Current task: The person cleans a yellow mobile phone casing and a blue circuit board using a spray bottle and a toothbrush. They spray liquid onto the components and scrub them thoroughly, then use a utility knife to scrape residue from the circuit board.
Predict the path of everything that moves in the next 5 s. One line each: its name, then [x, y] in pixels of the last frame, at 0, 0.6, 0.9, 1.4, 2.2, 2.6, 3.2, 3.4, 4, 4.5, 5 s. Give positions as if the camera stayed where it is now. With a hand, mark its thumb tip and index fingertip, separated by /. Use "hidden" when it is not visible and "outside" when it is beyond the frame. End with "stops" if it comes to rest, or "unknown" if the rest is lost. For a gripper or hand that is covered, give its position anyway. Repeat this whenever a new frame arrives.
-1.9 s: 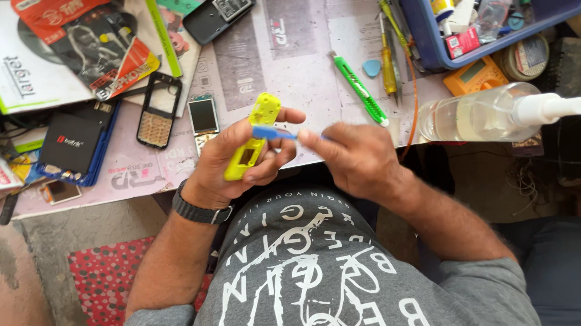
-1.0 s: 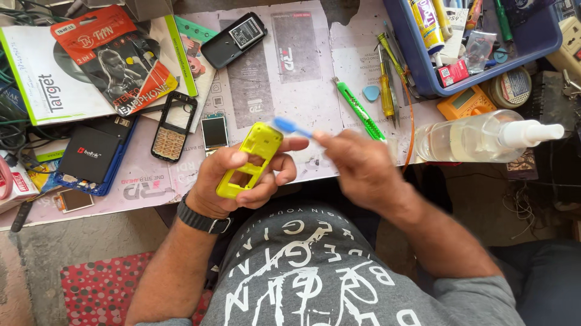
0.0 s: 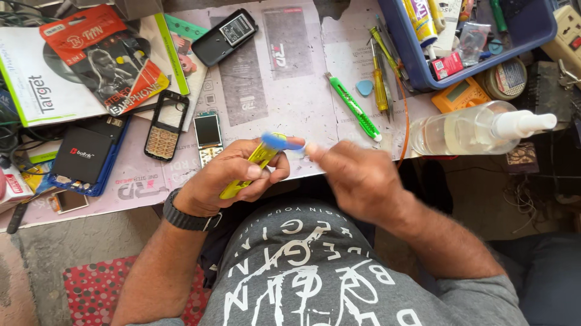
yellow phone casing: [251, 168] [214, 138] [148, 136] [100, 156] [220, 126] [211, 141] stops
blue toothbrush: [302, 147] [312, 124] [338, 112] [336, 128] stops
blue phone circuit board with screen: [209, 139] [209, 139] [209, 139] [188, 147] [276, 130] [253, 141] [252, 141] [274, 145] [279, 143] [272, 142] [252, 139]
left hand: [255, 168]/[298, 146] [213, 130]/[247, 114] [126, 120]/[169, 118] [94, 141]/[98, 129] [239, 135]/[214, 112] [249, 133]/[268, 116] [251, 148]/[272, 125] [273, 154]/[275, 138] [276, 154]/[276, 147] [269, 143]/[287, 121] [233, 124]/[266, 115]
right hand: [325, 162]/[306, 142] [323, 148]/[311, 133] [336, 129]/[332, 110] [189, 168]/[208, 129] [292, 151]/[297, 112] [257, 160]/[269, 123] [273, 166]/[272, 127] [299, 144]/[274, 128] [302, 124]/[264, 125] [292, 136]/[276, 132] [378, 178]/[400, 170]

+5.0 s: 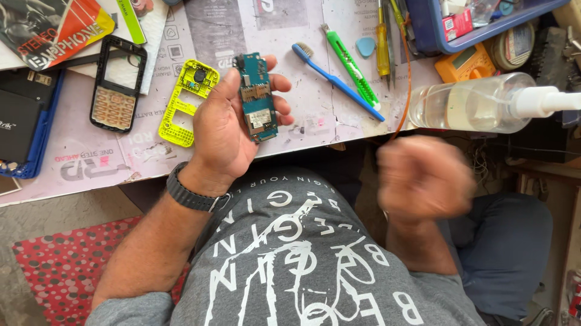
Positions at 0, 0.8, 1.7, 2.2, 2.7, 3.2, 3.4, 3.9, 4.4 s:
blue phone circuit board with screen: [256, 97] [289, 98] [309, 138] [299, 110] [293, 107] [292, 108] [288, 108] [281, 106] [275, 107]
clear spray bottle: [481, 104] [516, 113] [490, 111] [486, 113] [483, 113] [478, 115] stops
left hand: [229, 72]/[269, 63] [270, 61]/[317, 55] [291, 115]/[344, 114] [283, 82]/[314, 62] [277, 79]/[303, 62] [269, 77]/[303, 67] [265, 74]/[302, 70] [259, 69]/[301, 72] [257, 69]/[304, 73]
right hand: [397, 153]/[424, 146] [475, 108]/outside [474, 107]/[545, 93] [473, 108]/[537, 94] [474, 107]/[528, 94] [474, 108]/[516, 95] [473, 108]/[514, 95] [474, 109]/[510, 94] [474, 108]/[509, 94]

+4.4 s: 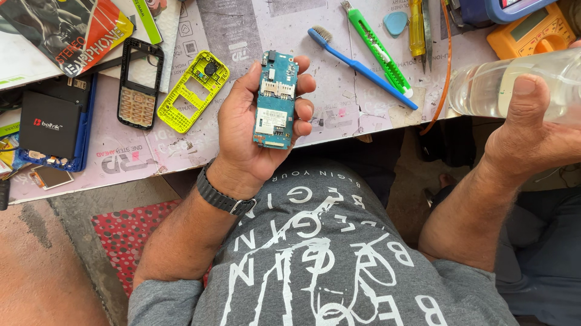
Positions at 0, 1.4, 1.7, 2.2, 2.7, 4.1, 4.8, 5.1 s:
blue phone circuit board with screen: [276, 100] [286, 111] [285, 110] [267, 101] [201, 81] [251, 89] [246, 78] [247, 82]
clear spray bottle: [524, 88] [522, 90] [523, 89] [529, 90] [539, 82] [517, 74] stops
green utility knife: [379, 53] [379, 53] [379, 53] [379, 53] [379, 53] [379, 53] [372, 62] [318, 151]
left hand: [253, 62]/[304, 60] [272, 73]/[324, 73] [271, 72]/[323, 72] [243, 66]/[287, 56] [167, 50]/[213, 30] [230, 67]/[263, 49] [227, 42]/[265, 25] [223, 53]/[263, 37]
right hand: [522, 80]/[574, 57] [517, 87]/outside [517, 82]/outside [522, 82]/outside [516, 83]/outside [425, 120]/[454, 107] [375, 77]/[374, 57] [318, 165]/[316, 136]

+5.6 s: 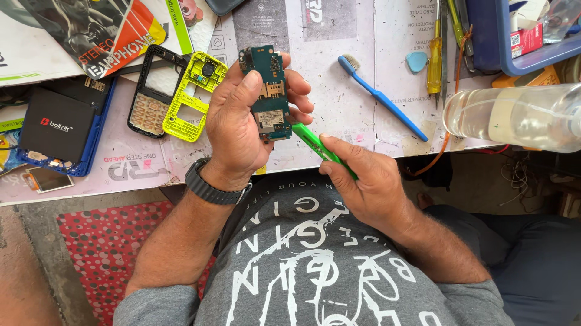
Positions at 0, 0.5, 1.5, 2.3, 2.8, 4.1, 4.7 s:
blue phone circuit board with screen: [268, 93] [266, 89] [270, 93] [271, 94] [273, 98] [281, 108] [282, 112]
left hand: [251, 75]/[281, 58] [247, 68]/[278, 55] [253, 71]/[285, 62] [253, 71]/[286, 63] [258, 76]/[292, 68] [267, 95]/[298, 83] [267, 99]/[300, 92]
right hand: [326, 166]/[325, 137] [326, 163]/[322, 136] [331, 162]/[319, 140] [327, 162]/[323, 137] [333, 164]/[323, 141] [334, 173]/[333, 146] [334, 175]/[333, 150]

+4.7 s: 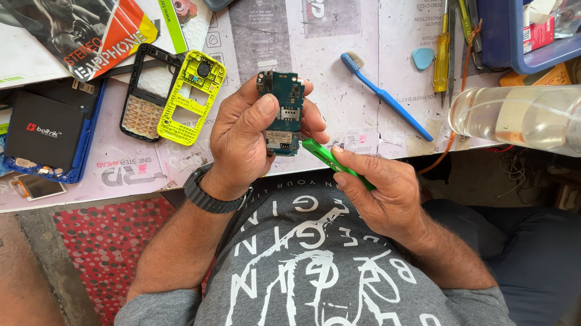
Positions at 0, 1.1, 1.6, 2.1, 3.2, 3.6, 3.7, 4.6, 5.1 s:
blue phone circuit board with screen: [282, 113] [267, 92] [260, 95] [260, 95] [258, 94] stops
green utility knife: [337, 164] [318, 161] [315, 161] [314, 161] [306, 159] [306, 159] [306, 159] [309, 161] [313, 159]
left hand: [266, 100]/[301, 90] [248, 74]/[285, 56] [249, 76]/[264, 60] [241, 73]/[263, 59] [233, 62]/[267, 57] [230, 61]/[256, 37] stops
right hand: [336, 178]/[336, 151] [324, 176]/[320, 153] [321, 175]/[317, 151] [320, 175]/[314, 152] [315, 172]/[306, 152] [316, 173]/[302, 153] stops

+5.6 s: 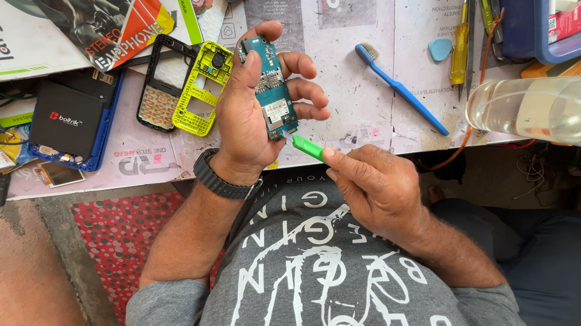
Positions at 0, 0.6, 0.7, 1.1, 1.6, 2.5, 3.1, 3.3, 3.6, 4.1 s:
blue phone circuit board with screen: [270, 88] [272, 89] [270, 89] [270, 90] [268, 88] [276, 95] [275, 94] [274, 93] [272, 96] [278, 102]
green utility knife: [323, 155] [324, 152] [323, 152] [325, 152] [345, 148] [334, 149] stops
left hand: [244, 53]/[275, 33] [250, 53]/[282, 34] [248, 53]/[280, 32] [247, 51]/[279, 32] [238, 54]/[280, 29] [242, 61]/[295, 44] [243, 59]/[298, 49] [241, 62]/[295, 49] [237, 67]/[295, 52] [244, 76]/[302, 60]
right hand: [330, 170]/[325, 147] [332, 164]/[320, 147] [331, 165]/[317, 148] [328, 163]/[316, 149] [341, 162]/[346, 132] [345, 160]/[334, 140] [341, 161]/[337, 138] [335, 162]/[339, 140] [339, 164]/[343, 141] [339, 166]/[339, 143]

